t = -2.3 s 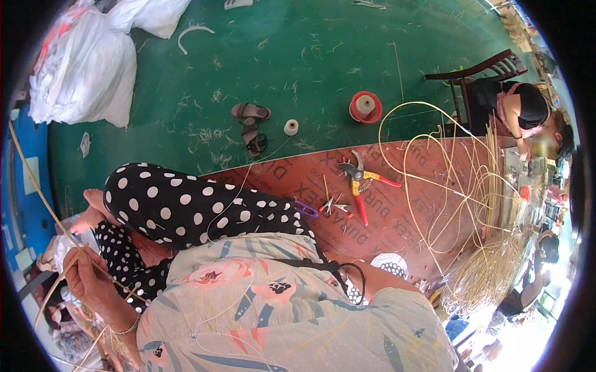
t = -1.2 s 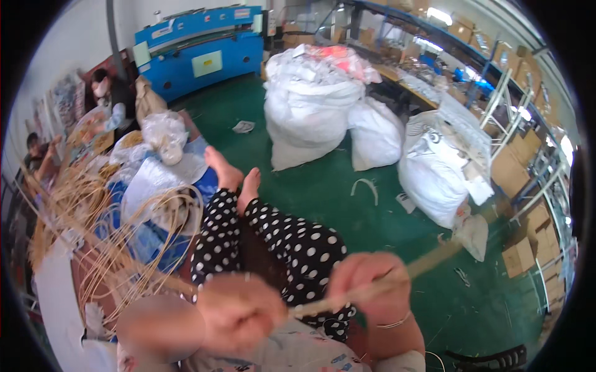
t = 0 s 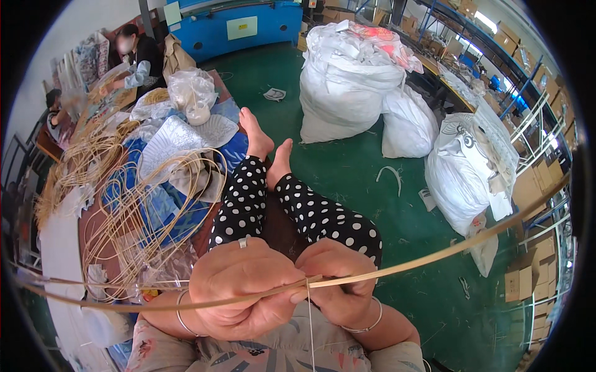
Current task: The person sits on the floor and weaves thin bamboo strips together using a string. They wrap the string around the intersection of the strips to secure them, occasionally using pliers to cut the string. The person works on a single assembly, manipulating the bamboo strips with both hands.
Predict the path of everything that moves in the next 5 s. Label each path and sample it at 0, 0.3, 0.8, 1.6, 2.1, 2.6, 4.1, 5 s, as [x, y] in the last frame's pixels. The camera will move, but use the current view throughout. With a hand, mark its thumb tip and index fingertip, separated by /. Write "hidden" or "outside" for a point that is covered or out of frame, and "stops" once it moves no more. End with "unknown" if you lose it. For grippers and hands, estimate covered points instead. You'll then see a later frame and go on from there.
bamboo strip frame: [315, 282] [310, 288] [302, 291] [296, 282] [294, 276] [299, 280] [305, 231] [301, 234]
white string: [311, 330] [312, 328] [305, 323] [302, 328] [300, 323] [305, 326] [381, 262] [301, 305]
purple thread snips: hidden [358, 339] [346, 272] [323, 281] hidden hidden [330, 328] hidden
left hand: [302, 292]/[304, 276] [307, 296]/[301, 278] [291, 293]/[294, 289] [289, 291]/[289, 275] [291, 284]/[292, 266] [295, 287]/[293, 270] [297, 235]/[296, 233] [293, 237]/[297, 235]
right hand: [299, 287]/[302, 278] [306, 309]/[310, 297] [323, 276]/[316, 250] [292, 284]/[293, 266] [298, 285]/[291, 270] [291, 272]/[292, 268] [377, 308]/[344, 314] [297, 238]/[296, 239]

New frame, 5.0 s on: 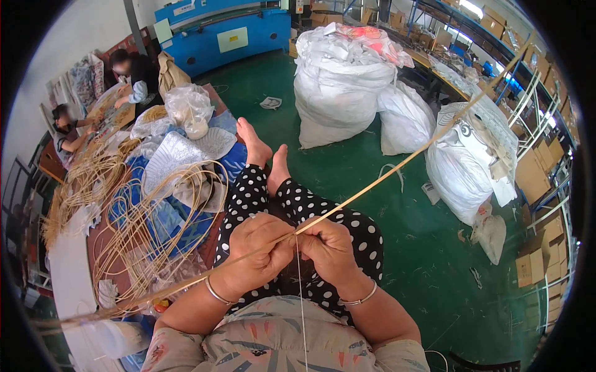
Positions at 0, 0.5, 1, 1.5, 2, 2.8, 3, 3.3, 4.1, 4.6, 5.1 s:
bamboo strip frame: [296, 232] [295, 259] [301, 262] [294, 225] [289, 227] [300, 231] [303, 231] [300, 226] [266, 119] [241, 249] [249, 252]
white string: [302, 302] [346, 298] [308, 313] [302, 301] [301, 298] [309, 309] [309, 308] [299, 335] hidden hidden hidden
purple thread snips: hidden hidden hidden hidden hidden [316, 237] [315, 237] [332, 226] [358, 256] [385, 288] [366, 238]
left hand: [289, 236]/[291, 233] [285, 258]/[288, 254] [292, 264]/[296, 255] [288, 233]/[290, 229] [285, 241]/[288, 218] [300, 252]/[301, 224] [303, 250]/[303, 224] [298, 239]/[300, 221] [289, 150]/[285, 98] [281, 246]/[273, 236] [276, 258]/[263, 240]
right hand: [293, 237]/[292, 238] outside/[332, 363] [299, 269]/[301, 261] [297, 249]/[296, 252] [312, 295]/[302, 289] [316, 240]/[325, 223] [315, 240]/[320, 225] [322, 233]/[331, 210] [292, 209]/[297, 194] [336, 322]/[329, 317] [315, 252]/[319, 228]

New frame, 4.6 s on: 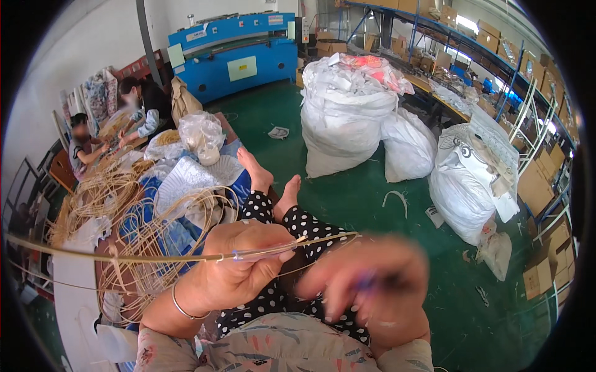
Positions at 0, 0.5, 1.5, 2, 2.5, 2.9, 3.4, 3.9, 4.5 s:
bamboo strip frame: [261, 252] [267, 256] [251, 264] [255, 298] [254, 274] [244, 307] [248, 259] [289, 296] [280, 274]
white string: hidden hidden hidden [294, 334] [282, 325] [294, 337] [269, 322] [328, 333] [304, 325]
purple thread snips: [377, 282] [364, 246] hidden hidden hidden hidden hidden hidden hidden
left hand: [294, 251]/[288, 242] [289, 262]/[279, 246] [279, 265]/[270, 253] [282, 293]/[272, 277] [266, 270]/[263, 254] [276, 286]/[275, 272] [258, 261]/[252, 251] [286, 307]/[278, 289] [283, 281]/[280, 264]
right hand: [337, 311]/[332, 305] [322, 257]/[325, 237] outside [286, 273]/[284, 266] [261, 283]/[262, 267] [273, 273]/[275, 263] [310, 202]/[313, 210] outside/[297, 357] [282, 286]/[283, 278]

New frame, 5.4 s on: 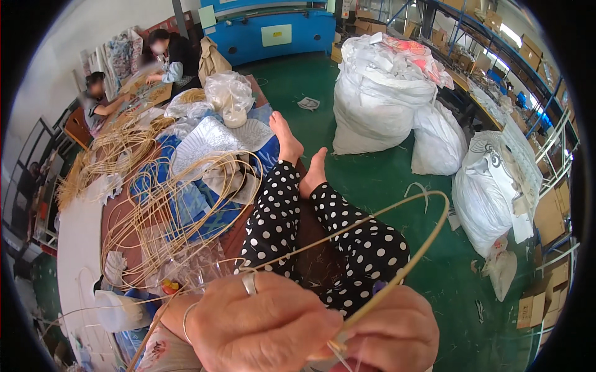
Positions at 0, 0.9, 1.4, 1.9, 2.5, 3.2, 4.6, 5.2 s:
bamboo strip frame: [335, 337] [313, 244] [318, 251] [310, 239] [346, 353] [305, 234] [305, 236] [248, 79]
white string: [346, 363] [314, 319] [319, 326] [317, 318] [356, 360] [319, 311] [324, 319] hidden
purple thread snips: [380, 288] [350, 258] [351, 270] [351, 283] [384, 286] [331, 301] [327, 234] hidden
left hand: [335, 340]/[332, 317] [314, 252]/[313, 239] [316, 258]/[319, 245] [312, 243]/[312, 232] [345, 343]/[330, 334] [309, 239]/[315, 226] [313, 247]/[324, 226] [330, 139]/[319, 138]
right hand: [325, 359]/[341, 350] [325, 258]/[325, 241] [320, 247]/[317, 249] [312, 289]/[321, 286] [324, 350]/[346, 333] [310, 318]/[307, 310] [330, 239]/[343, 217] [434, 165]/[436, 140]

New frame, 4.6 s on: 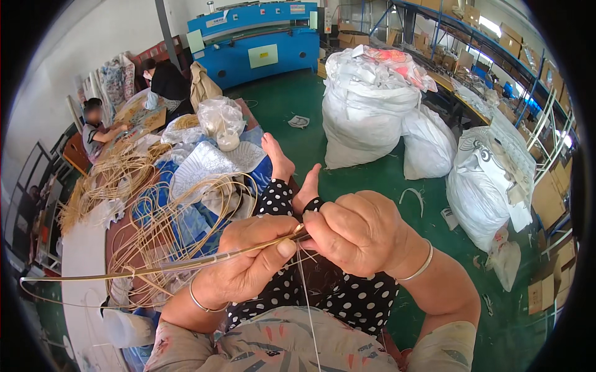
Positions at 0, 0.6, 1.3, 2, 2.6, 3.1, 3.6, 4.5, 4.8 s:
bamboo strip frame: [284, 239] [230, 112] [298, 175] [317, 209] [328, 283] [337, 322] [332, 289] [336, 289] [334, 295]
white string: [308, 309] hidden hidden hidden hidden [355, 342] [333, 333] [341, 332] [331, 338]
purple thread snips: [304, 236] hidden hidden [381, 229] [417, 224] [405, 283] [402, 278] [398, 269] [382, 256]
left hand: [291, 247]/[300, 229] [303, 157]/[295, 157] [294, 271]/[290, 267] [277, 244]/[255, 211] [310, 292]/[313, 285] [322, 321]/[330, 315] [323, 288]/[328, 277] [326, 285]/[331, 281] [323, 291]/[329, 288]
right hand: [309, 242]/[312, 220] [375, 166]/[372, 146] [332, 158]/[320, 155] [351, 205]/[348, 199] [400, 267]/[365, 241] [360, 312]/[357, 304] [356, 230]/[353, 227] [381, 310]/[392, 277] [357, 293]/[349, 269]

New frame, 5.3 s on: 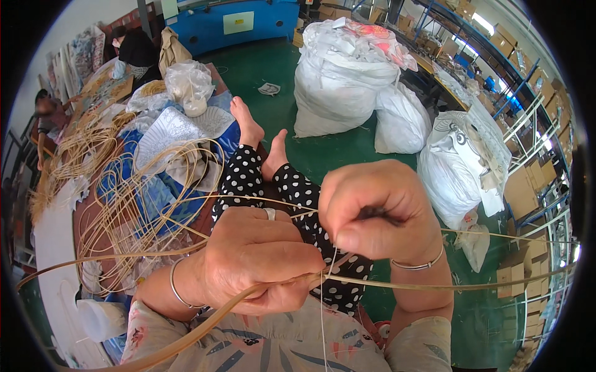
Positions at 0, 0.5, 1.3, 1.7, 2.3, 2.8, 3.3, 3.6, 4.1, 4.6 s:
bamboo strip frame: [321, 276] [326, 272] [316, 269] [247, 194] [317, 175] [338, 280] [307, 181] [305, 200] [324, 286] [311, 166]
white string: [322, 321] [330, 322] [322, 320] [287, 270] [382, 196] [342, 323] [308, 273] [337, 264] [349, 316] [315, 266]
purple thread snips: [377, 215] [374, 231] [373, 179] [372, 207] [366, 265] [331, 238] [312, 223] [345, 300] [371, 320] hidden
left hand: [308, 271]/[317, 266] [311, 265]/[319, 263] [313, 273]/[308, 257] [227, 209]/[220, 205] [301, 182]/[306, 178] [320, 280]/[333, 264] [298, 186]/[299, 185] [296, 200]/[296, 199] [313, 290]/[313, 275] [299, 180]/[301, 180]
right hand: [336, 251]/[342, 237] [338, 279]/[346, 254] [349, 202]/[355, 208] outside [408, 245]/[344, 269] [318, 275]/[331, 257] [307, 185]/[307, 192] [323, 325]/[325, 317] [321, 296]/[347, 279] [316, 181]/[321, 180]

